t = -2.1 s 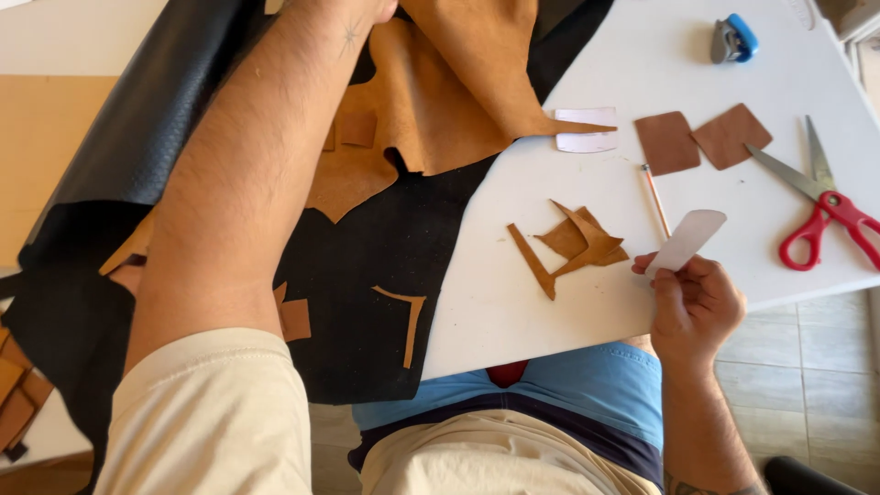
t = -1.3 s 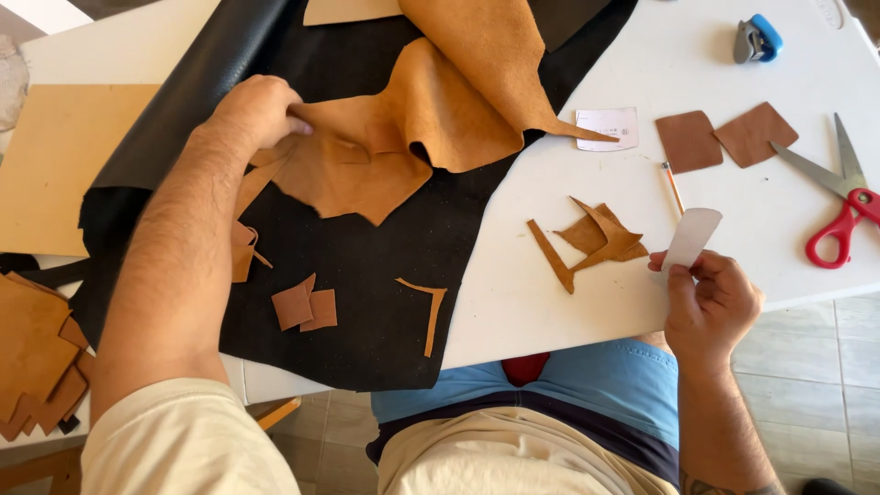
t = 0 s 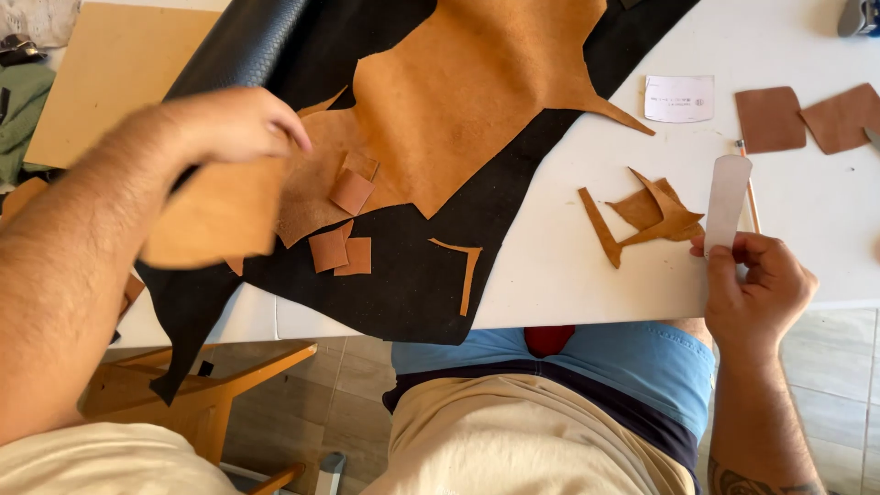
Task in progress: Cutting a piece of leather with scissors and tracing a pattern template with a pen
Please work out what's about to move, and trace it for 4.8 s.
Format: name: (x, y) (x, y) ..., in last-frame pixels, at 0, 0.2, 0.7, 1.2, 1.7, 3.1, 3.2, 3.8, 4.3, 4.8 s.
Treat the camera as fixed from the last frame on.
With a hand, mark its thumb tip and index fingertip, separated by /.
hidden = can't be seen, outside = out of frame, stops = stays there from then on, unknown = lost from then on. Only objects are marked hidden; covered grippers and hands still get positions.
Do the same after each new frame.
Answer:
large tan leather hide: (419, 124) (432, 131) (440, 119) (405, 133) (456, 104) (395, 153) (380, 158) (388, 172) (421, 172) (422, 165)
white paper strip template: (726, 203) (721, 200) (724, 200) (708, 203) (717, 202) (703, 193) (705, 190) (721, 204) (722, 212) (708, 221)
left hand: (287, 148)/(313, 147) (369, 172)/(385, 196) (433, 173)/(387, 168) (247, 115)/(256, 173) (449, 148)/(439, 108) (474, 215)/(443, 199) (497, 175)/(478, 154) (453, 4)/outside (550, 62)/outside (502, 27)/(464, 51)
right hand: (726, 246)/(724, 247) (722, 243)/(720, 246) (723, 245)/(722, 245) (718, 248)/(712, 249) (726, 243)/(720, 242) (714, 239)/(710, 243) (711, 236)/(706, 240) (720, 246)/(719, 254) stops

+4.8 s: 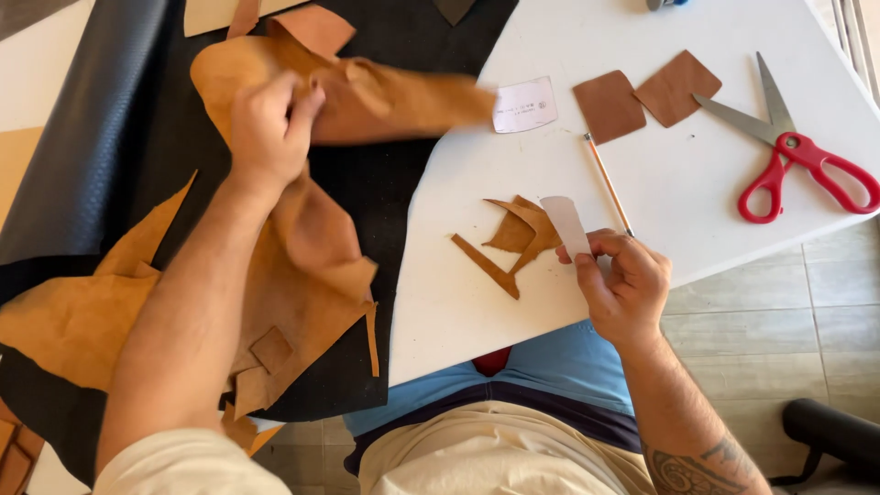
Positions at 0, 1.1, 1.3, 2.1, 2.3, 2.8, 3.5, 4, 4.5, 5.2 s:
large tan leather hide: (296, 234) (280, 224) (278, 224) (267, 230) (286, 232) (318, 224) stops
white paper strip template: (568, 231) (572, 166) (505, 235) (490, 262) (606, 202) (451, 267) (508, 247) (483, 274) (452, 280) (533, 263)
tan leather scraps: (516, 237) (548, 168) (558, 173) stops
left hand: (320, 87)/(292, 118) (454, 259)/(452, 176) (468, 215)/(465, 182) (464, 233)/(460, 183) (484, 257)/(479, 193) (469, 209)/(488, 199) (489, 243)/(491, 248) (481, 236)/(486, 251) (447, 222)/(465, 205) (514, 288)/(515, 254)
right hand: (585, 252)/(583, 260) (572, 234)/(568, 227) (530, 263)/(528, 252) (520, 284)/(525, 280) (586, 255)/(583, 254) (500, 268)/(492, 257) (527, 241)/(527, 230) (533, 355)/(523, 316) (511, 257)/(505, 257) (564, 239)/(550, 236)

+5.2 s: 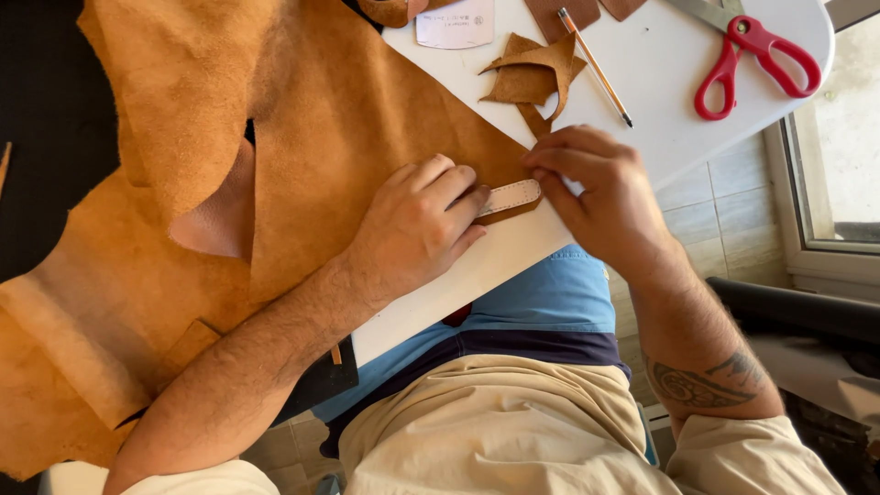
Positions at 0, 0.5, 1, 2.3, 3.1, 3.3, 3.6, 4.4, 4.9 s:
white paper strip template: (506, 198) (511, 193) (497, 194) (500, 189) (502, 193) (501, 193) (500, 194) (452, 212) (454, 214)
orange ballpoint pen: (595, 67) (587, 61) (646, 140) (615, 143) (614, 141) (614, 140) (613, 141) (600, 156) (595, 154)
left hand: (486, 231)/(484, 192) (494, 215)/(493, 188) (481, 216)/(483, 199) (482, 196)/(484, 191) (483, 198)/(479, 198) (483, 197)/(481, 194) (483, 201)/(479, 198) (523, 295)/(542, 224) (529, 297)/(542, 220)
right hand: (539, 164)/(522, 163) (613, 86)/(609, 62) (594, 165)/(604, 167) (568, 151)/(571, 157) (567, 148)/(573, 155) (567, 148)/(573, 152) (565, 148)/(571, 156) (551, 156)/(560, 162) (548, 156)/(556, 164)

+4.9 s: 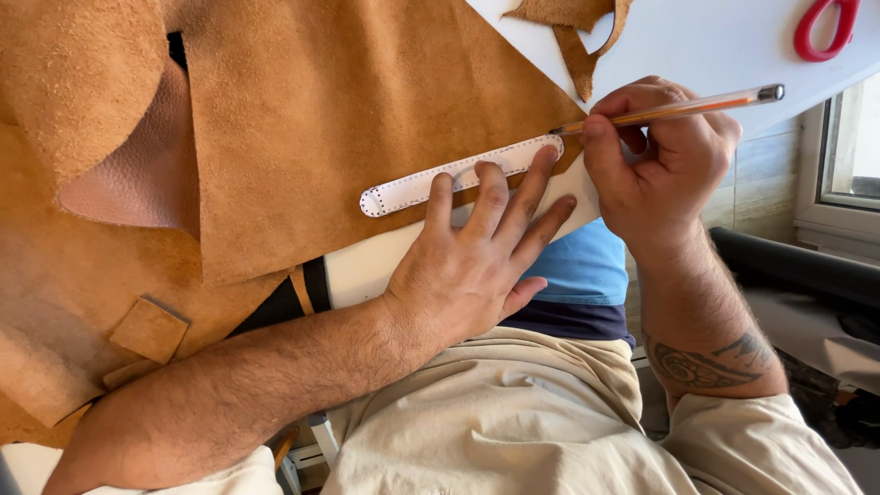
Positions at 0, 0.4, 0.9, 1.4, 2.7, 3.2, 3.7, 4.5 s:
orange ballpoint pen: (667, 111) (663, 112) (614, 133) (607, 127) (655, 118) (666, 125) (667, 130) (660, 158)
left hand: (544, 280)/(573, 191) (541, 276)/(573, 191) (545, 275)/(577, 189) (544, 275)/(576, 188) (544, 275)/(572, 194) (542, 259)/(550, 167) (539, 251)/(552, 166) (526, 226)/(544, 165)
right hand: (595, 107)/(603, 117) (592, 110)/(601, 120) (551, 127)/(557, 142) (545, 129)/(547, 138) (579, 117)/(587, 131) (591, 123)/(598, 130) (594, 125)/(600, 133) (590, 138)/(605, 143)

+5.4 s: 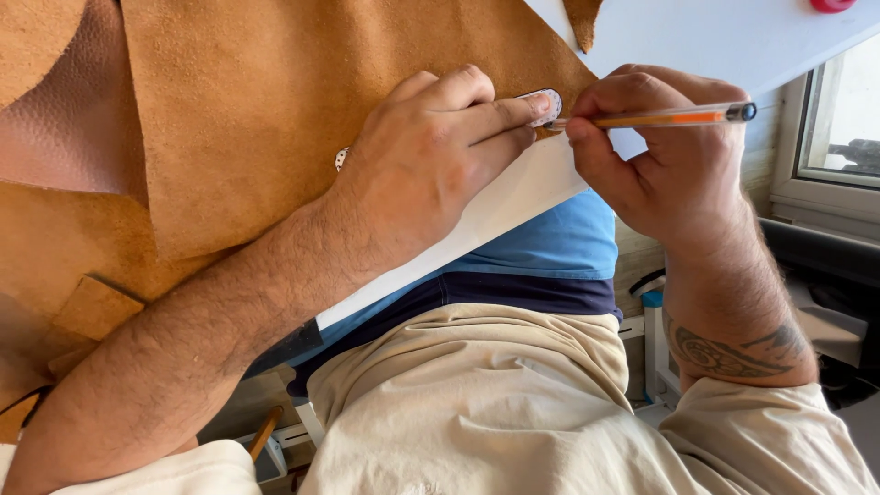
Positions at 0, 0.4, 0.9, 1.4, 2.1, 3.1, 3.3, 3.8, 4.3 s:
white paper strip template: (536, 107) (513, 122) (494, 127) (499, 119) outside (521, 114) (538, 116) (558, 98) (560, 101)
orange ballpoint pen: (650, 118) (638, 116) (604, 129) (724, 160) (844, 220) (617, 55) (639, 55) (678, 59) (679, 65)
left hand: (524, 148)/(540, 127) (505, 130)/(552, 53) (512, 126)/(538, 10) (480, 114)/(538, 10) (410, 58)/(459, 8) (431, 58)/(466, 14) (448, 107)/(453, 72) (476, 184)/(447, 191) (470, 179)/(443, 186)
right hand: (570, 109)/(590, 117) (555, 113)/(571, 119) (521, 126)/(536, 130) (654, 136)/(653, 125) (770, 187)/(761, 163) (591, 73)/(615, 80) (621, 70)/(640, 83) (642, 60)/(648, 52) (645, 63)/(646, 61)

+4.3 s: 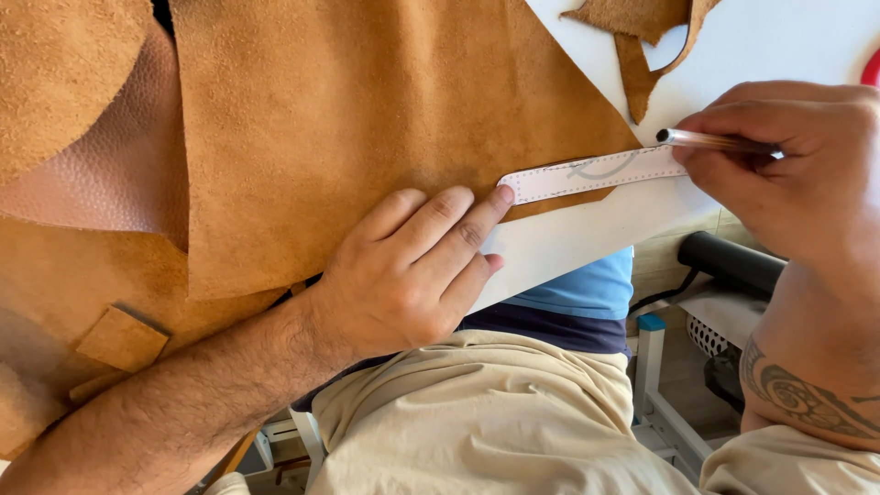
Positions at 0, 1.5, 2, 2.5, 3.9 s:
white paper strip template: (598, 172) (594, 173) (594, 173) (617, 175) (552, 189)
orange ballpoint pen: (718, 142) (712, 143) (711, 144) (811, 173) (660, 202)
left hand: (508, 256)/(475, 251) (499, 245)/(466, 260) (499, 239)/(466, 260) (490, 232)/(487, 240) (472, 210)/(504, 201)
right hand: (683, 134)/(684, 133) (681, 134)/(678, 132) (679, 134)/(676, 132) (810, 200)/(786, 119) (575, 190)/(584, 192)

